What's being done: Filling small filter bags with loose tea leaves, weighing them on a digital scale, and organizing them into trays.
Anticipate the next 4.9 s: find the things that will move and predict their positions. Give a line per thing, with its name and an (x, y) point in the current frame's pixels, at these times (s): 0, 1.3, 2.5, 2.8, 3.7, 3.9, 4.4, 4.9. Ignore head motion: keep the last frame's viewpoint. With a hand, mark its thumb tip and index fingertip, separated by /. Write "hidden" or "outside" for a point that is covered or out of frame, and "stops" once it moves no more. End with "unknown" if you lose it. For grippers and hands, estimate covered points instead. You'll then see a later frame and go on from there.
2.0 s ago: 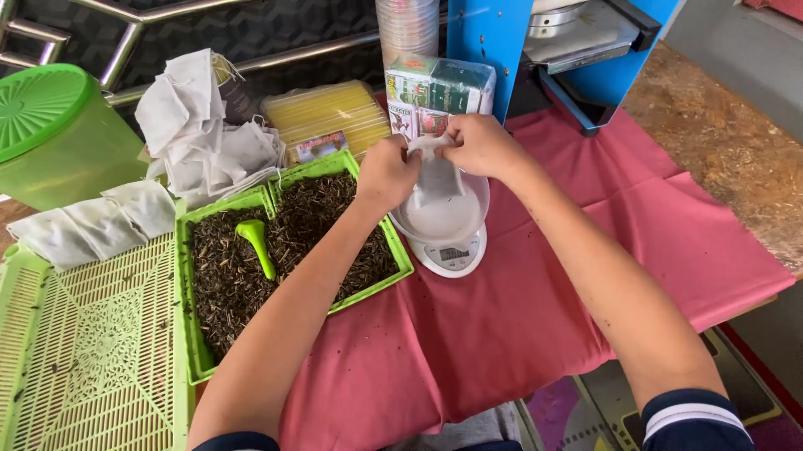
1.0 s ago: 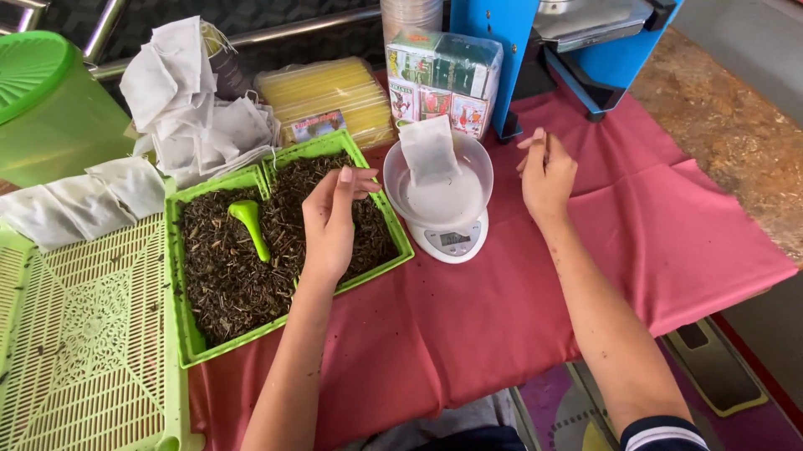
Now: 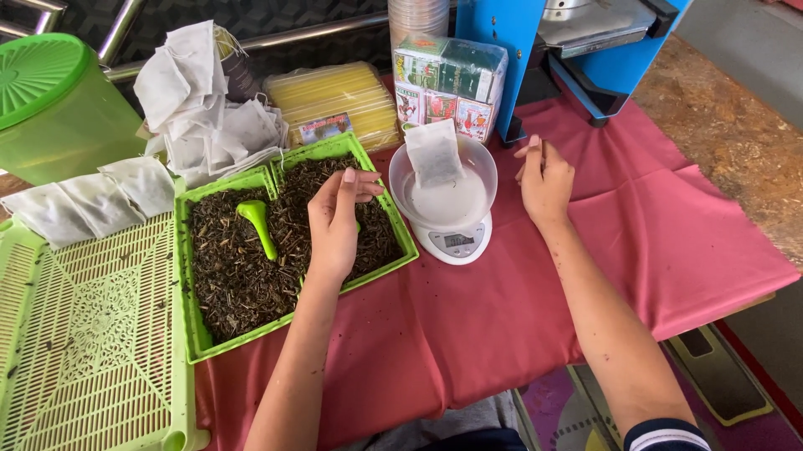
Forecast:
white filter bag filled with tea: (434, 154) (436, 155) (318, 214) (317, 218) (303, 211) (292, 207) (303, 177) (295, 169)
left hand: (346, 169)/(378, 177) (411, 132)/(395, 126) (278, 179)/(284, 186) (275, 187)/(281, 194) (265, 183)/(272, 192) (252, 182)/(260, 192) (300, 203)/(303, 198) (293, 201)/(309, 220)
right hand: (537, 139)/(518, 159) (533, 140)/(514, 160) (492, 170)/(504, 192) (499, 173)/(508, 196) (521, 146)/(513, 182) (374, 177)/(366, 150) (318, 182)/(313, 186) (323, 190)/(319, 214)

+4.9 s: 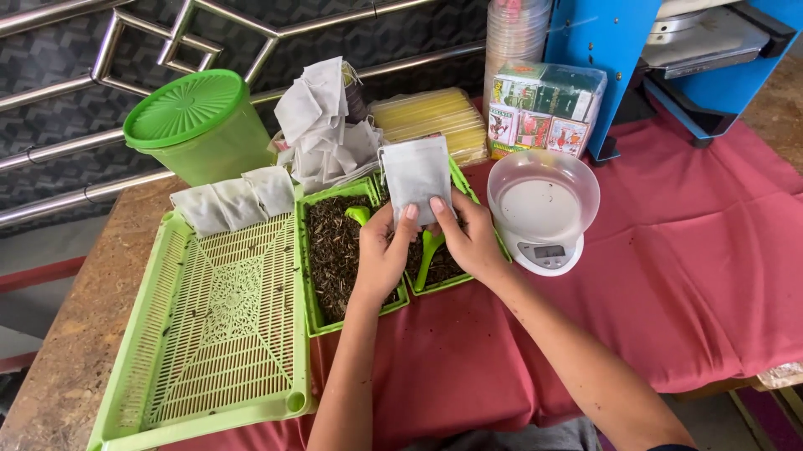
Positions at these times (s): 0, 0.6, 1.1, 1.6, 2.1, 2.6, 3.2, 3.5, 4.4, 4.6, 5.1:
white filter bag filled with tea: (417, 179) (408, 177) (413, 196) (421, 200) (416, 206) (429, 191) (417, 174) (410, 167) (416, 188) (414, 193) (411, 200)
left hand: (412, 206)/(420, 225) (411, 203)/(412, 220) (406, 208)/(410, 213) (416, 212)/(414, 212) (403, 206)/(406, 214) (425, 211)/(420, 217) (417, 206)/(420, 219) (408, 204)/(413, 219) (415, 209)/(415, 214) (410, 207)/(412, 210) (397, 203)/(403, 212)
right hand: (439, 198)/(430, 219) (439, 199)/(428, 225) (426, 200)/(429, 220) (433, 201)/(425, 197) (435, 202)/(427, 208) (461, 183)/(448, 200) (443, 193)/(436, 214) (442, 192)/(433, 216) (431, 201)/(426, 210) (428, 204)/(426, 210) (419, 209)/(413, 206)

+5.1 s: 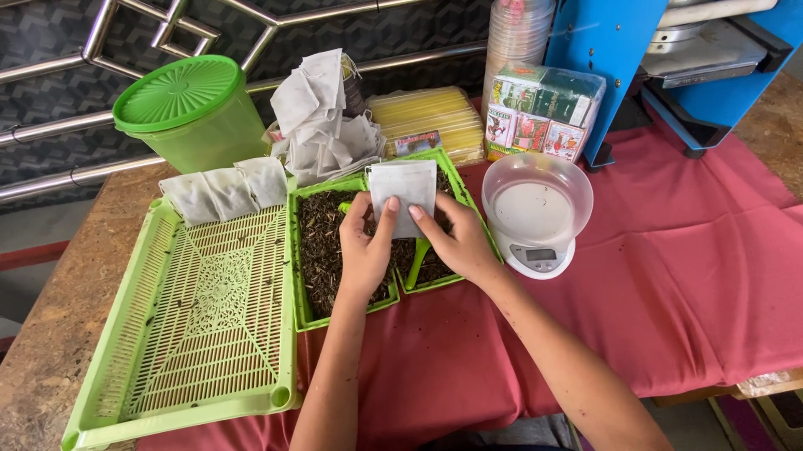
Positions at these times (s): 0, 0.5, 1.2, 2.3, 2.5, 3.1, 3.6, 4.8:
white filter bag filled with tea: (404, 197) (403, 187) (392, 195) (424, 207) (424, 207) (407, 211) (412, 191) (401, 200)
left hand: (391, 199)/(396, 209) (387, 200)/(395, 211) (379, 200)/(399, 236) (406, 211)/(410, 197) (406, 212)/(411, 199) (397, 206)/(400, 199) (407, 214)/(400, 192) (406, 217)/(398, 185)
right hand: (412, 206)/(406, 203) (418, 206)/(414, 226) (419, 202)/(417, 236) (425, 200)/(413, 183) (427, 199)/(414, 184) (425, 201)/(411, 187) (430, 196)/(418, 187) (431, 198)/(416, 194)

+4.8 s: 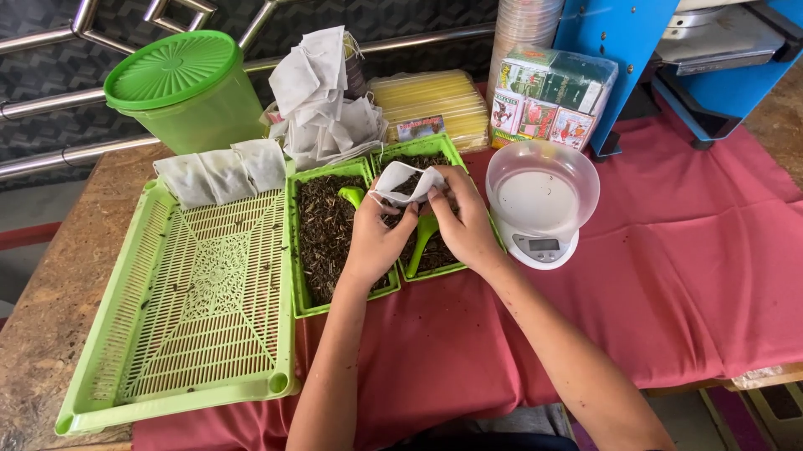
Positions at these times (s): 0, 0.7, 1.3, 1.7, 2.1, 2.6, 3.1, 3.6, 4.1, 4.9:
white filter bag filled with tea: (406, 185) (406, 178) (420, 166) (422, 197) (418, 202) (411, 205) (388, 225) (263, 201) (270, 174) (269, 160)
left hand: (412, 202)/(404, 169) (420, 206)/(422, 192) (411, 198)/(400, 177) (417, 194)/(417, 201) (389, 184)/(394, 202) (384, 181)/(386, 201) (349, 213)/(346, 226) (220, 191)/(217, 197) (238, 153)/(237, 161) (264, 147)/(237, 130)
right hand: (438, 184)/(423, 179) (439, 180)/(428, 169) (436, 179)/(429, 185) (438, 179)/(441, 200) (437, 174)/(434, 188) (430, 180)/(430, 194) (392, 217)/(399, 230) (256, 197)/(264, 201) (254, 159)/(272, 167) (309, 206)/(312, 213)

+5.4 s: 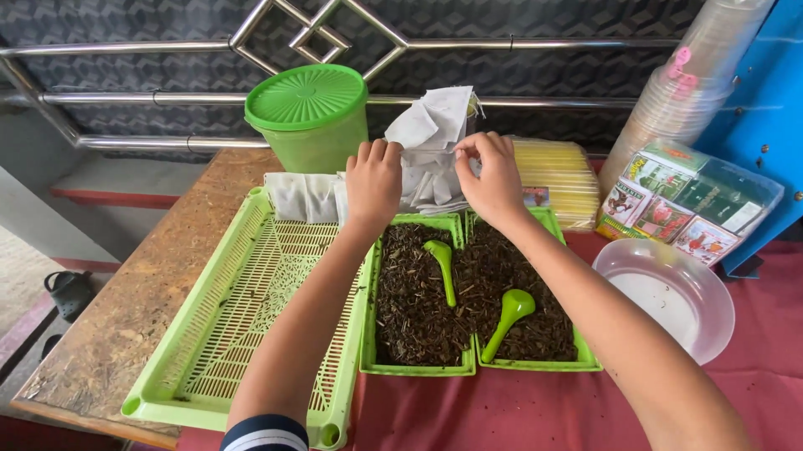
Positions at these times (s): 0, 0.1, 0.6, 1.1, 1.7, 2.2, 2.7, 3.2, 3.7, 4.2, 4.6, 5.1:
empty white filter bag: (412, 128) (412, 128) (415, 138) (504, 185) (509, 252) (533, 280) (531, 274) (517, 269) (498, 260) (501, 284) (514, 286) (514, 288)
left hand: (394, 161)/(396, 155) (395, 161)/(395, 159) (392, 168)/(389, 137) (526, 238)/(478, 185) (491, 268)/(499, 253) (535, 308)/(540, 280) (535, 299)/(549, 279) (519, 285)/(531, 284) (508, 276)/(516, 279) (505, 274)/(514, 273) (520, 280)/(530, 271) (522, 288)/(530, 286)
right hand: (460, 158)/(459, 153) (455, 153)/(450, 143) (437, 135)/(435, 134) (500, 215)/(496, 223) (538, 271)/(533, 276) (546, 280)/(556, 284) (542, 287)/(555, 284) (555, 286)/(565, 283) (531, 303)/(532, 284) (508, 309)/(524, 307) (519, 300)/(538, 307) (525, 299)/(533, 303)

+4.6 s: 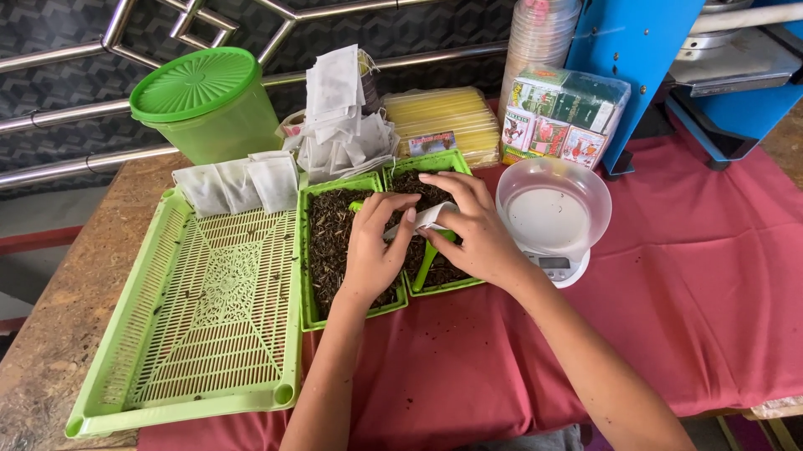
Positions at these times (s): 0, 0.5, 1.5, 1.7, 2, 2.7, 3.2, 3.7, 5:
empty white filter bag: (424, 220) (426, 224) (428, 224) (420, 219) (410, 214) (385, 200) (384, 200) (381, 199) (391, 211)
green plastic scoop: (428, 258) (428, 258) (428, 258) (428, 258) (428, 258) (422, 266) (434, 224) (450, 234) (453, 200)
left hand: (413, 206)/(421, 197) (419, 215)/(426, 212) (416, 217)/(428, 209) (401, 208)/(410, 204) (389, 203)/(401, 203) (357, 197)/(366, 192) (357, 196)/(365, 193) (354, 197)/(363, 193) (376, 213)/(389, 205)
right hand: (422, 227)/(440, 230) (428, 226)/(436, 228) (435, 227)/(433, 227) (428, 230)/(426, 229) (432, 232)/(425, 227) (425, 285)/(420, 273) (435, 232)/(424, 218) (442, 210)/(439, 212) (458, 190)/(457, 192)

